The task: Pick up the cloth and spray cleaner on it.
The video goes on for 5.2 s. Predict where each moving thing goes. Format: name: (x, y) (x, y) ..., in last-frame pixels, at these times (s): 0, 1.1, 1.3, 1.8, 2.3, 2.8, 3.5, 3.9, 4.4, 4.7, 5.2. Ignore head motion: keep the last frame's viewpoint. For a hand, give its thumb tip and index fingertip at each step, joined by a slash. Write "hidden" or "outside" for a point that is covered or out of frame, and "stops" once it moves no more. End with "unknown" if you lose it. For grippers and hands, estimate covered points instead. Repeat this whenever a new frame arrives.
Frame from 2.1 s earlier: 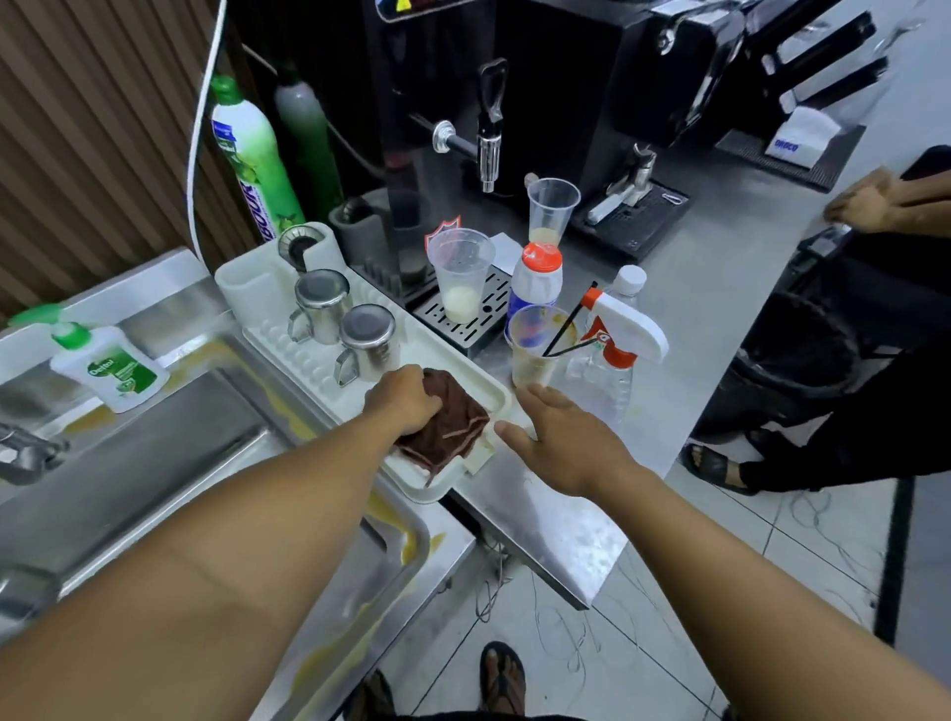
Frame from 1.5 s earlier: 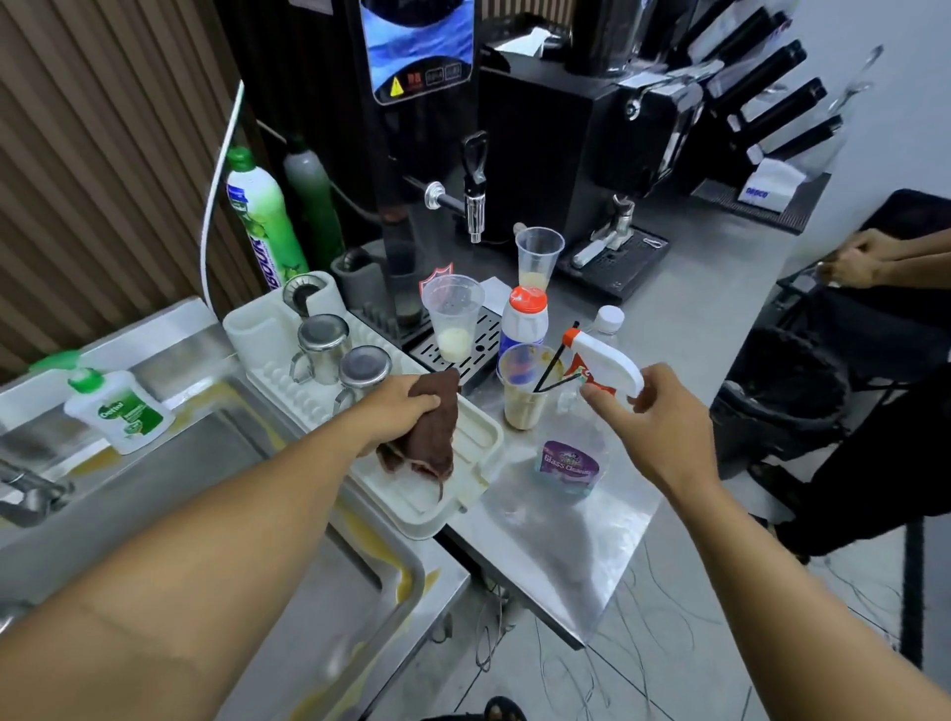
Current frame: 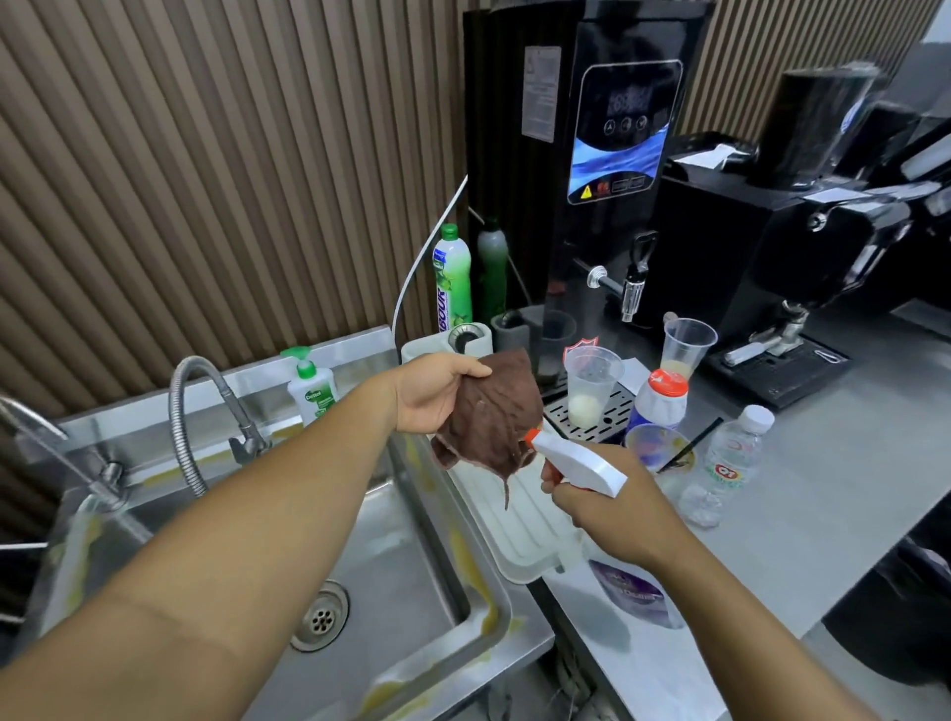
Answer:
brown cloth: (492, 413) (490, 386) (497, 381) (507, 377) (506, 374) (509, 375) (532, 371) (543, 376) (570, 402) (565, 419) (566, 440)
clear spray cleaner bottle with white trigger head: (617, 543) (641, 516) (644, 523) (645, 521) (641, 510) (627, 511) (685, 519) (658, 515) (701, 527) stops
left hand: (488, 378)/(512, 392) (474, 351)/(505, 350) (478, 345)/(510, 346) (486, 342)/(518, 345) (485, 340)/(517, 345) (491, 341)/(519, 343) (512, 336)/(542, 339) (530, 346)/(560, 352) (551, 370)/(580, 375) (547, 387)/(574, 391) (543, 406)/(572, 413)
right hand: (560, 490)/(556, 492) (595, 456)/(604, 462) (597, 466)/(603, 470) (598, 465)/(595, 465) (596, 448)/(601, 452) (579, 451)/(588, 457) (635, 455)/(642, 457) (606, 452)/(614, 460) (685, 478)/(692, 465) (701, 471)/(711, 469) (684, 485)/(714, 476)

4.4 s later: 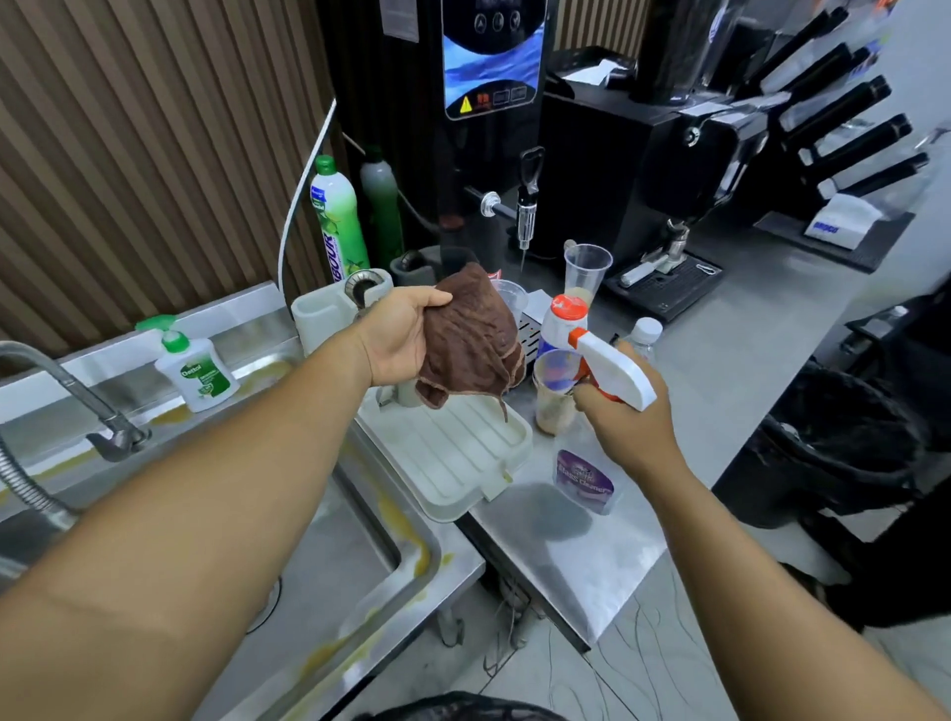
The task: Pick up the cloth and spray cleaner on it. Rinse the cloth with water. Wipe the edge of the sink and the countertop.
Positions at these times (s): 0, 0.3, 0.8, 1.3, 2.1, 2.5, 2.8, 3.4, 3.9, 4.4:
brown cloth: (471, 336) (469, 354) (472, 375) (390, 391) (14, 610) outside outside outside outside outside
clear spray cleaner bottle with white trigger head: (599, 436) (605, 433) (609, 435) (588, 439) (423, 568) hidden hidden hidden hidden hidden
flexible steel gooseneck faucet: (15, 351) (15, 351) (15, 351) (15, 351) (15, 351) (15, 351) (29, 353) (147, 298) (169, 322) (169, 322)
left hand: (448, 304)/(479, 306) (446, 323)/(475, 325) (445, 344)/(475, 346) (362, 356)/(398, 353) (17, 590)/(49, 565) outside outside outside outside outside
right hand: (584, 393)/(588, 379) (599, 384)/(609, 381) (586, 401)/(612, 388) (595, 444)/(636, 422) (22, 502)/(36, 519) outside (13, 481)/(74, 460) (194, 309)/(216, 346) (80, 401)/(116, 379) (80, 426)/(96, 393)

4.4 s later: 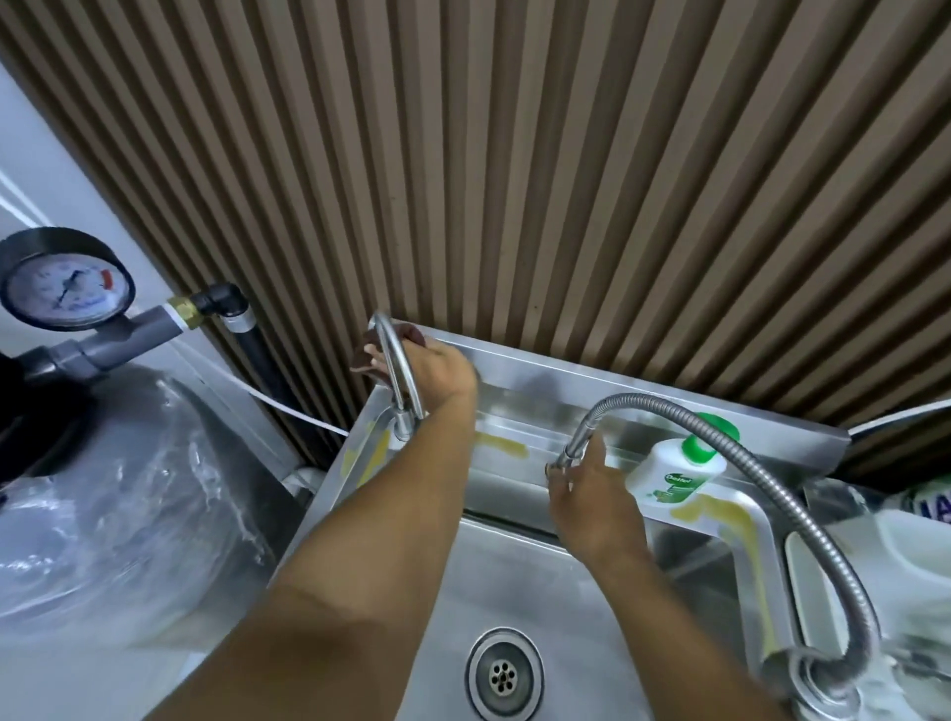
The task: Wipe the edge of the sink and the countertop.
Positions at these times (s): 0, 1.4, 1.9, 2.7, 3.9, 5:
brown cloth: (398, 351) (521, 374) (489, 364) (462, 408) (501, 443) (483, 439)
left hand: (417, 337)/(400, 343) (555, 413)/(557, 383) (535, 402)/(524, 361) (458, 385)/(449, 385) (506, 517)/(521, 441) (473, 473)/(487, 428)
right hand: (557, 465)/(585, 433) (565, 474)/(575, 450) (567, 474)/(572, 449) (570, 473)/(575, 449) (551, 458)/(573, 459) (564, 460)/(574, 462)

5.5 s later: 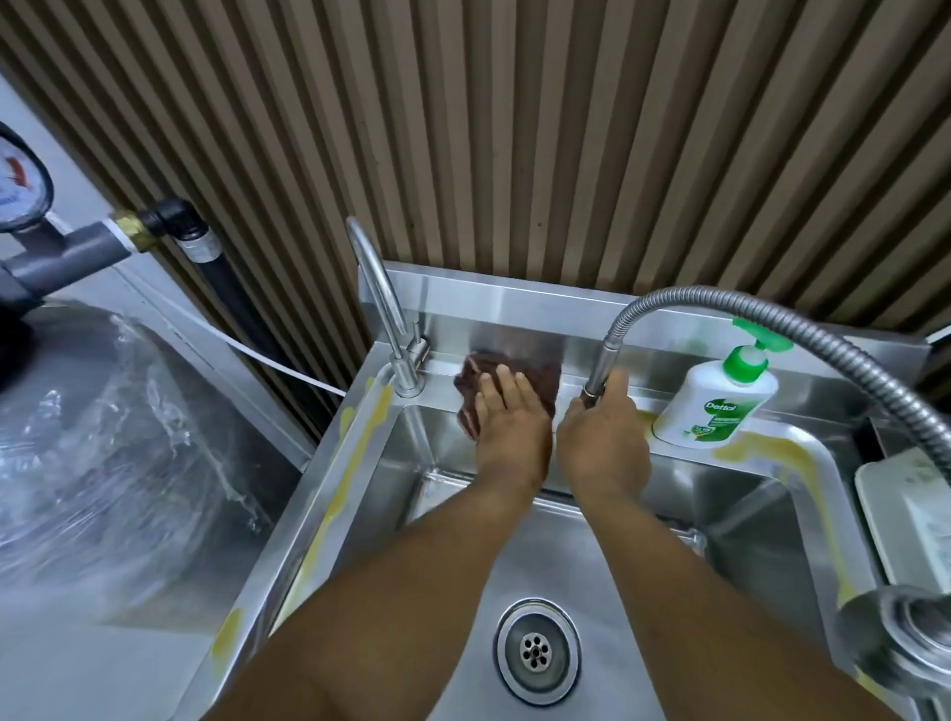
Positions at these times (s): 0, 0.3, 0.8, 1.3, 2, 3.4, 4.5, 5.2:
brown cloth: (505, 388) (478, 389) (466, 380) (516, 394) (503, 405) (488, 395) (500, 430) (446, 440)
left hand: (516, 415)/(510, 368) (476, 415)/(478, 371) (470, 408)/(472, 356) (552, 455)/(548, 397) (525, 438)/(518, 377) (511, 412)/(502, 372) (485, 422)/(486, 416) (453, 437)/(455, 426)

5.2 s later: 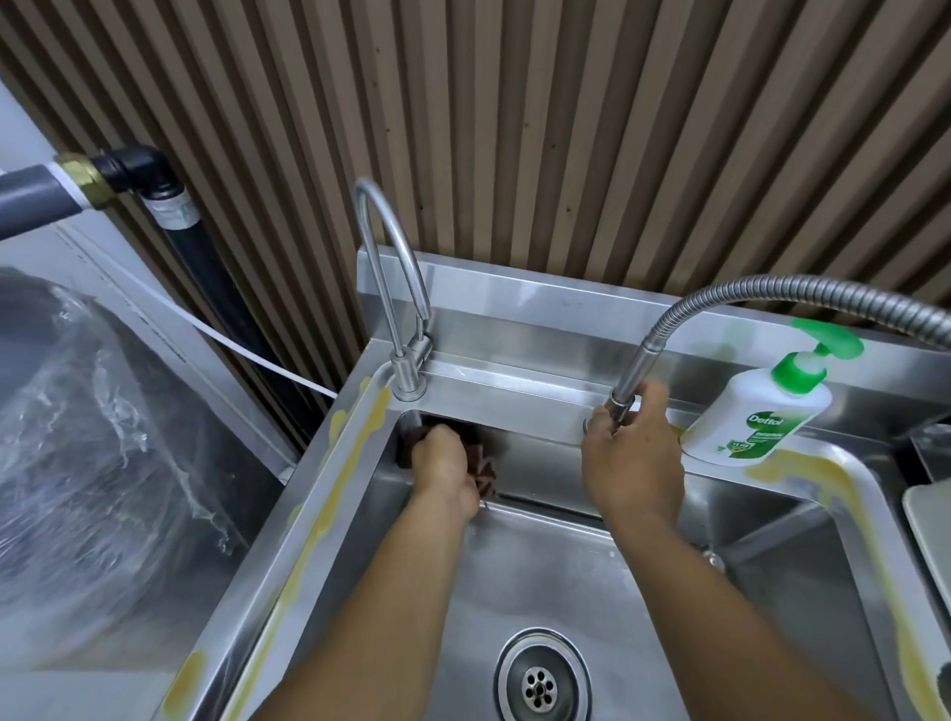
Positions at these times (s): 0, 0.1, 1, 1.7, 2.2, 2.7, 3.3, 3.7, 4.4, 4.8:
brown cloth: (450, 450) (436, 423) (523, 446) (472, 444) (495, 446) (521, 466) (528, 397) (375, 428) (347, 389) (349, 447)
left hand: (457, 447)/(461, 435) (452, 428)/(455, 415) (491, 433)/(495, 417) (450, 435)/(455, 408) (462, 437)/(473, 410) (491, 457)/(503, 436) (562, 446)/(562, 440) (347, 404)/(388, 394) (417, 447)/(381, 381) (413, 517)/(359, 428)
right hand: (608, 406)/(621, 399) (608, 406)/(621, 399) (611, 408)/(621, 401) (608, 408)/(621, 399) (609, 407)/(620, 400) (611, 407)/(621, 402) (605, 407)/(620, 398) (588, 406)/(624, 389) (405, 462)/(446, 374) (425, 492)/(446, 377)

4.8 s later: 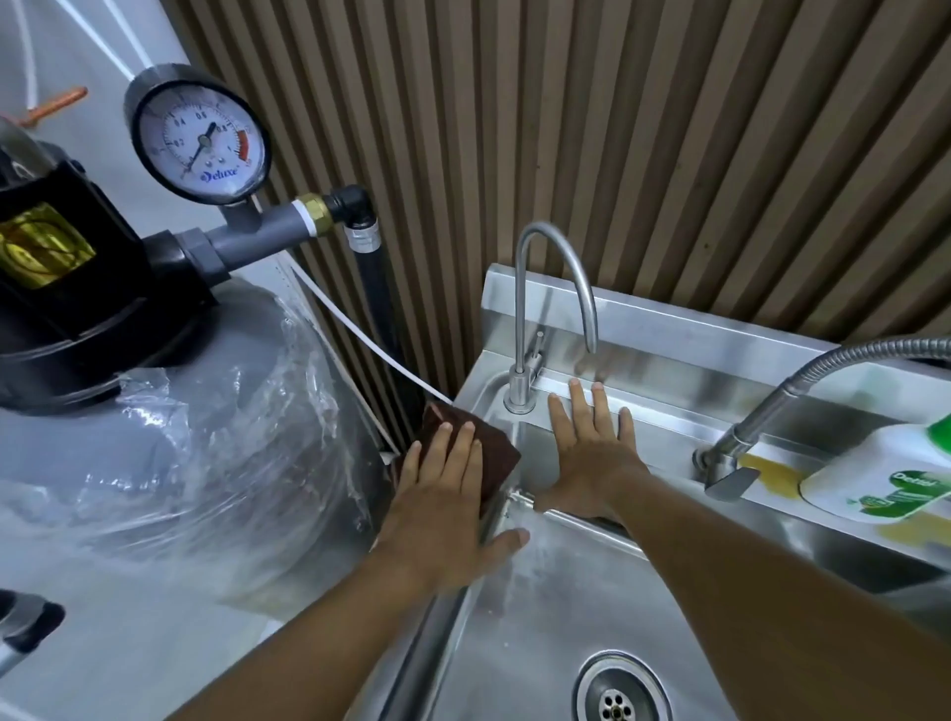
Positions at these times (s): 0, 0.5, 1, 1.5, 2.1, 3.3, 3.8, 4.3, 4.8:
brown cloth: (468, 449) (478, 374) (431, 512) (480, 411) (461, 454) (443, 515) (465, 466) (461, 468) (472, 448)
left hand: (526, 523)/(475, 433) (552, 455)/(495, 354) (515, 612)/(450, 499) (545, 495)/(494, 396) (532, 531)/(470, 427) (503, 601)/(449, 488) (514, 556)/(467, 448) (482, 501)/(459, 444) (490, 487)/(472, 430)
right hand: (527, 500)/(553, 392) (552, 487)/(555, 394) (560, 487)/(557, 395) (554, 489)/(556, 394) (565, 484)/(557, 395) stops

